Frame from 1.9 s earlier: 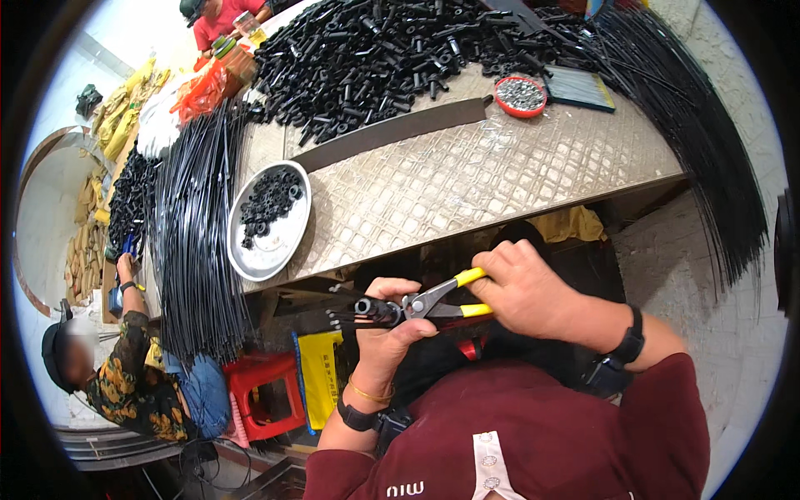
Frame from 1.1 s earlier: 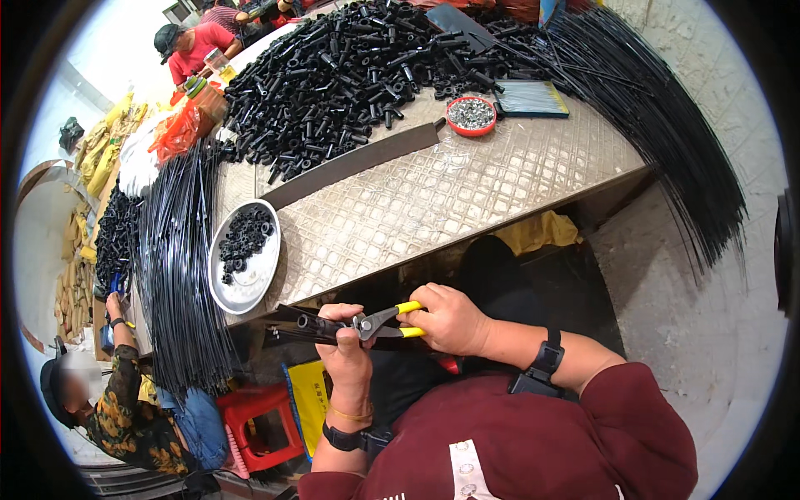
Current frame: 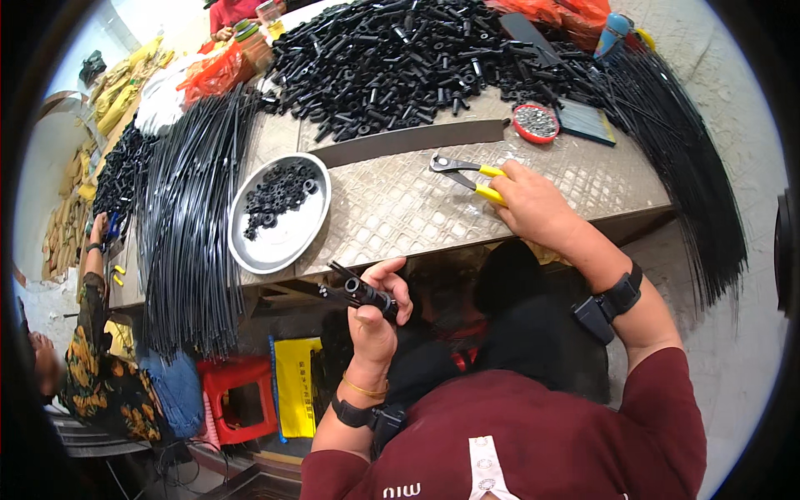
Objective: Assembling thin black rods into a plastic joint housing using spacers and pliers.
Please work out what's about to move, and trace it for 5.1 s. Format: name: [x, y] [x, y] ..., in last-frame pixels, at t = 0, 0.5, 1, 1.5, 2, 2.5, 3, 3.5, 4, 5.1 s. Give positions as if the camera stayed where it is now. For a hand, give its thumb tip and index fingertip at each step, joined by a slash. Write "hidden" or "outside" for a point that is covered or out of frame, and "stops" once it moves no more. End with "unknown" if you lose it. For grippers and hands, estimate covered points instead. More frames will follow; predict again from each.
yellow-handled pliers: [475, 177] [480, 179] [472, 198] [475, 273] [477, 231] [460, 243] [461, 246] [460, 248] [462, 247] [456, 253]
black rod bundle with plastic joint housing: [364, 294] [378, 291] [437, 269] [422, 283] [407, 278] [423, 275] [428, 280] [431, 283] [426, 283] [422, 288]
left hand: [358, 319]/[400, 261] [374, 315]/[412, 262] [441, 293]/[462, 243] [420, 306]/[469, 258] [415, 301]/[430, 238] [426, 302]/[432, 238] [437, 304]/[438, 243] [446, 307]/[440, 246] [435, 311]/[437, 247] [434, 312]/[434, 251]
right hand: [501, 208]/[501, 193] [502, 208]/[500, 191] [492, 232]/[491, 210] [477, 275]/[476, 269] [466, 274]/[463, 265] [454, 284]/[447, 285] [456, 287]/[451, 282] [456, 287]/[453, 292] [455, 285]/[453, 289] [449, 292]/[448, 293]

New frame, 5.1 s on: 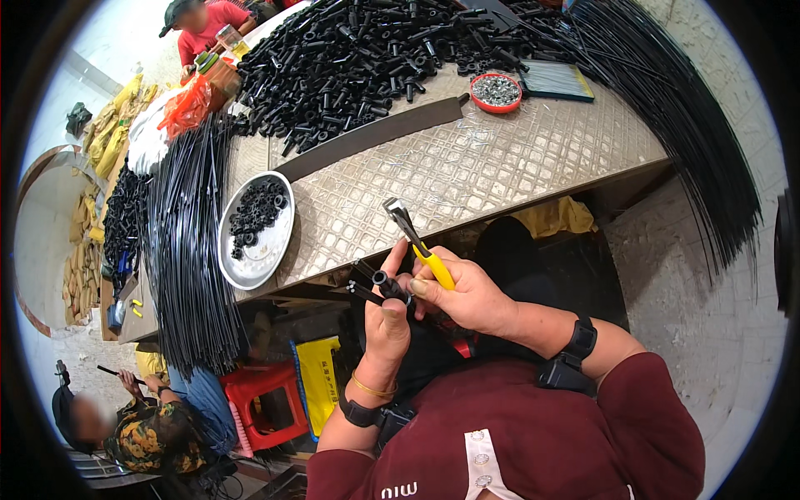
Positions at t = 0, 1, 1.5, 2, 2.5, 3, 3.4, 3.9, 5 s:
yellow-handled pliers: [419, 246] [446, 290] [435, 303] [450, 288] [465, 278] [455, 299] [450, 294] [446, 297] [428, 302]
black rod bundle with plastic joint housing: [386, 286] [350, 308] [349, 312] [343, 309] [355, 304] [380, 319] [378, 318] [374, 320] [353, 311]
left hand: [387, 312]/[402, 246] [418, 333]/[392, 279] [421, 338]/[392, 294] [393, 307]/[390, 282] [414, 306]/[388, 278] [443, 333]/[415, 298] [442, 328]/[414, 297] [438, 327]/[410, 298] [416, 315]/[390, 296]
right hand: [414, 287]/[417, 287] [482, 298]/[469, 286] [477, 309]/[464, 298] [485, 289]/[474, 271] [503, 283]/[491, 268] [495, 305]/[490, 293] [486, 292]/[475, 276] [482, 293]/[473, 277] [463, 308]/[461, 296]

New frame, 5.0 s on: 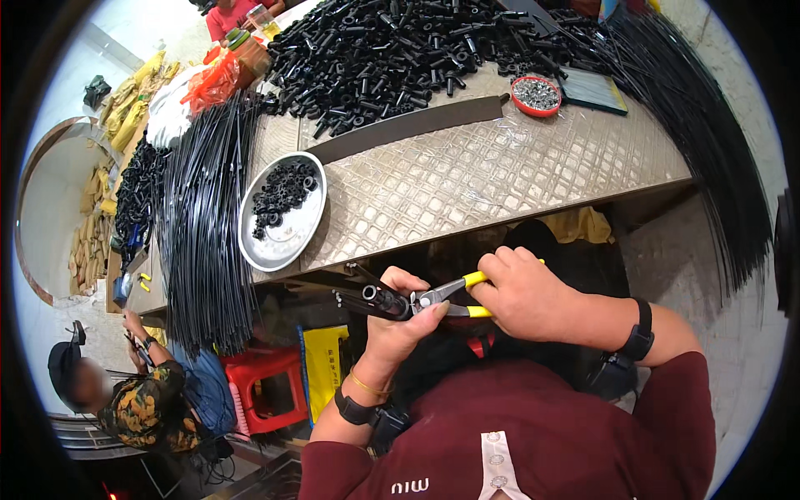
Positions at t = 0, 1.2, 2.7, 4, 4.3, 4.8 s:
yellow-handled pliers: [455, 297] [486, 293] [411, 298] [413, 287] [412, 287] [388, 297]
black rod bundle with plastic joint housing: [380, 300] [411, 307] [329, 304] [337, 302] [338, 299] [314, 308]
left hand: [445, 309]/[419, 289] [470, 320]/[446, 284] [309, 327]/[372, 288] [405, 310]/[382, 272] [403, 310]/[387, 278] [326, 327]/[339, 289]
right hand: [490, 306]/[489, 294] [530, 296]/[535, 286] [444, 311]/[428, 290] [450, 298]/[450, 288] [451, 297]/[452, 288] [425, 309]/[426, 299]

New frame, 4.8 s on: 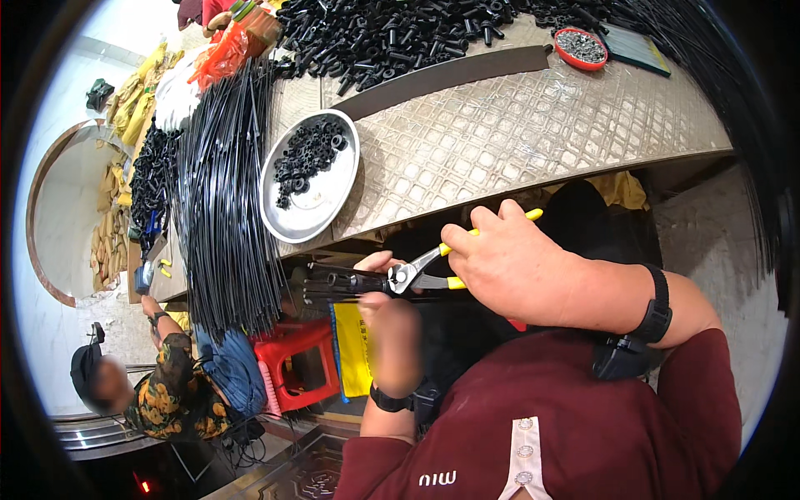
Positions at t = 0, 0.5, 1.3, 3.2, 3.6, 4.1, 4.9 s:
yellow-handled pliers: [440, 266] [450, 272] [458, 265] [552, 113] stops
black rod bundle with plastic joint housing: [351, 282] [361, 287] [367, 285] [485, 277] [510, 312] [503, 283] [493, 253]
left hand: [367, 303]/[378, 258] [436, 291]/[404, 267] [367, 313]/[415, 257] [499, 315]/[474, 288] [506, 331]/[493, 317] [498, 288]/[474, 275] [330, 163]/[321, 150]
right hand: [477, 278]/[478, 267] [488, 283]/[492, 273] [495, 273]/[486, 255] [492, 308]/[510, 294] [519, 333]/[511, 314] [519, 289]/[510, 288] [493, 259]/[484, 261]

